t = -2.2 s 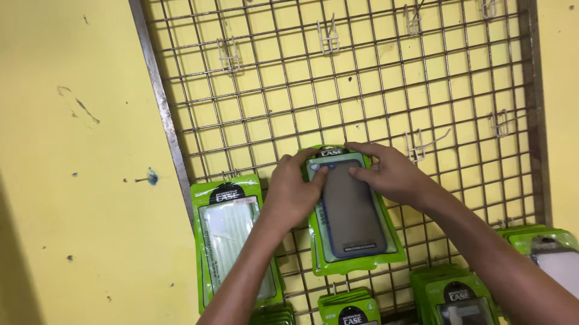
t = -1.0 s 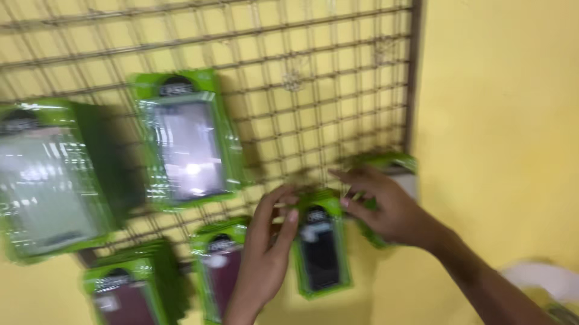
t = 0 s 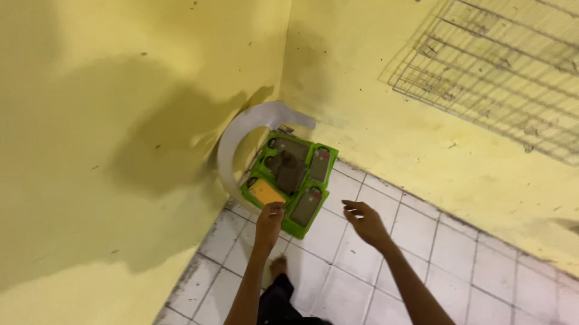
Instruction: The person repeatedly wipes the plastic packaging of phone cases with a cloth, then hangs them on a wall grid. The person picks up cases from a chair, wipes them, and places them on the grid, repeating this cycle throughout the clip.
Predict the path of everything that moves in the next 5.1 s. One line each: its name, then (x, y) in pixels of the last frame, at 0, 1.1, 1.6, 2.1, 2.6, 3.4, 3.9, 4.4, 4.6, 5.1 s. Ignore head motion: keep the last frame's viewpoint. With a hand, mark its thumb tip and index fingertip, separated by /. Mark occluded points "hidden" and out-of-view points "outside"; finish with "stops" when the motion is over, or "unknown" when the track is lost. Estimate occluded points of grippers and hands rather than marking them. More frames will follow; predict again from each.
dark gray-brown cloth: (289, 169) (324, 174) (348, 155) (322, 117) (284, 129) (296, 66) (279, 102) (313, 93) (302, 133) (289, 169)
packaged camouflage phone case: (274, 163) (274, 163) (279, 159) (298, 149) (261, 91) (303, 83) (280, 111) (291, 114) (280, 153) (297, 185)
left hand: (281, 210)/(280, 206) (288, 176)/(276, 177) (287, 161)/(266, 168) (299, 156)/(297, 155) (243, 109)/(253, 84) (291, 82)/(289, 70) (267, 119)/(258, 105) (269, 121)/(264, 128) (270, 159)/(265, 162) (287, 188)/(287, 191)
right hand: (347, 212)/(344, 202) (323, 144)/(314, 143) (339, 131)/(335, 135) (319, 105)/(316, 100) (318, 126)/(289, 104) (319, 79)/(297, 52) (307, 95)/(283, 89) (314, 99)/(308, 105) (303, 122)/(300, 130) (294, 164)/(295, 164)

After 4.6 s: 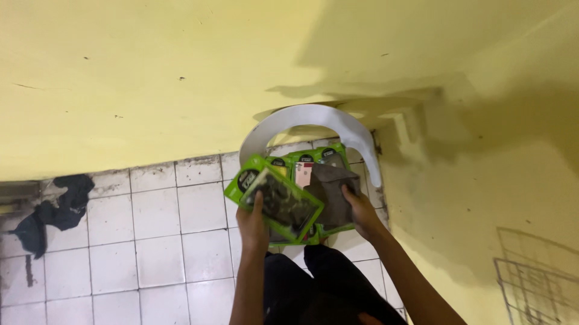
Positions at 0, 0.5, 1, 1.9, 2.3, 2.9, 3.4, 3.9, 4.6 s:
dark gray-brown cloth: (333, 194) (309, 190) stops
packaged camouflage phone case: (276, 200) (277, 223) (213, 251) outside outside hidden hidden hidden hidden
left hand: (261, 196)/(260, 189) (268, 214)/(268, 214) (191, 236)/(205, 230) outside outside unknown
right hand: (346, 188)/(339, 187) (317, 189)/(323, 184) (224, 227)/(227, 224) outside outside unknown

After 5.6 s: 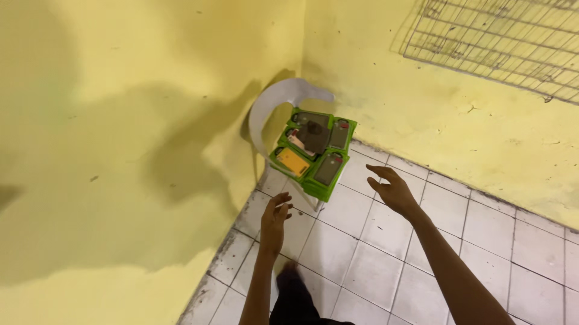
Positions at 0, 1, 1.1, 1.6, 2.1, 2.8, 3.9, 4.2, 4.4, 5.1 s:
dark gray-brown cloth: (313, 136) (311, 127) (325, 121) (350, 94) (331, 38) (317, 84) (321, 91) (331, 110) (333, 110) (306, 125)
packaged smoky gray phone case: (312, 120) (312, 120) (312, 120) (297, 118) (319, 97) (274, 102) (277, 113) (276, 136) (293, 140) (330, 154)
left hand: (284, 205)/(286, 194) (283, 142)/(278, 143) (285, 135)/(278, 139) (308, 108)/(287, 112) (313, 93)/(313, 88) (269, 109)/(266, 97) (262, 127)/(265, 98) (256, 142)/(257, 128) (271, 140)/(277, 136) (309, 153)/(312, 153)
right hand: (370, 180)/(367, 166) (321, 131)/(324, 133) (335, 122)/(330, 125) (364, 94)/(360, 100) (336, 54)/(329, 47) (324, 100)/(304, 81) (343, 132)/(305, 119) (338, 105)/(323, 100) (330, 104)/(336, 110) (319, 129)/(315, 123)

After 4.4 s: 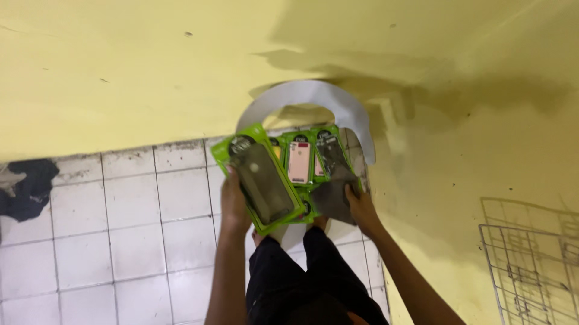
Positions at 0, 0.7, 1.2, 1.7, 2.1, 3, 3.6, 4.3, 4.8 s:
dark gray-brown cloth: (336, 198) (315, 170) (334, 165) stops
packaged smoky gray phone case: (261, 181) (294, 206) (222, 254) outside outside hidden hidden hidden hidden
left hand: (229, 167)/(249, 162) (270, 198)/(278, 198) (199, 242)/(213, 232) outside outside unknown
right hand: (345, 187)/(345, 194) (325, 178)/(332, 167) (230, 209)/(231, 210) outside outside unknown

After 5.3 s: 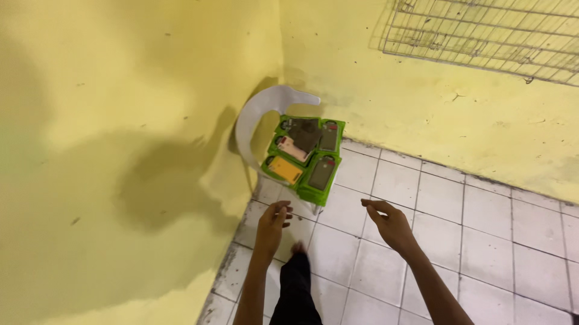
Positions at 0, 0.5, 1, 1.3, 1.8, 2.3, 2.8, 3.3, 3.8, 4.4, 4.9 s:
dark gray-brown cloth: (305, 135) (305, 135) (297, 136) (309, 129) (334, 97) (303, 94) (305, 69) (304, 51) (317, 59) (304, 56) (303, 51)
packaged gray phone case with red sticker: (321, 174) (321, 174) (321, 174) (314, 176) (326, 161) (295, 117) (296, 93) (299, 85) (297, 101) stops
left hand: (284, 209)/(289, 204) (294, 151)/(292, 150) (305, 144)/(293, 142) (323, 164)/(302, 151) (324, 140)/(302, 145) (293, 116)/(288, 90) (311, 66)/(280, 77) (313, 48)/(276, 68) (303, 67)/(284, 84) (298, 85)/(290, 73) (291, 84)/(285, 69)
right hand: (370, 209)/(365, 204) (339, 139)/(338, 134) (305, 128)/(304, 114) (314, 119)/(310, 122) (333, 88)/(324, 90) (331, 100)/(300, 82) (312, 66)/(301, 81) (316, 56)/(305, 62) (315, 51)/(307, 61) (328, 70)/(303, 63) (325, 64)/(300, 54)

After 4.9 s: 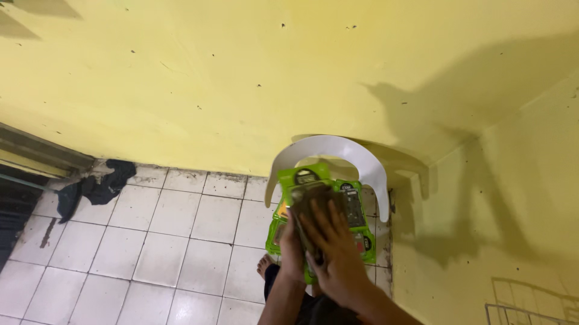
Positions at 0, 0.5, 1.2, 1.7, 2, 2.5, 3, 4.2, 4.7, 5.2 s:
dark gray-brown cloth: (317, 215) (346, 230) (351, 218) (346, 189) (307, 248) (324, 227) (319, 215) hidden hidden hidden
packaged gray phone case with red sticker: (309, 217) (294, 213) (318, 211) (332, 253) (284, 223) (293, 243) (279, 238) outside outside outside
left hand: (286, 210)/(313, 195) (270, 207)/(298, 197) (302, 202)/(291, 184) (323, 232)/(342, 219) (276, 215)/(281, 201) (284, 243)/(261, 230) (268, 235)/(251, 217) outside outside outside
right hand: (308, 248)/(303, 213) (355, 219)/(343, 226) (350, 227)/(338, 225) (325, 217)/(329, 182) (305, 273)/(303, 249) (329, 227)/(333, 227) (301, 227)/(295, 227) outside outside outside

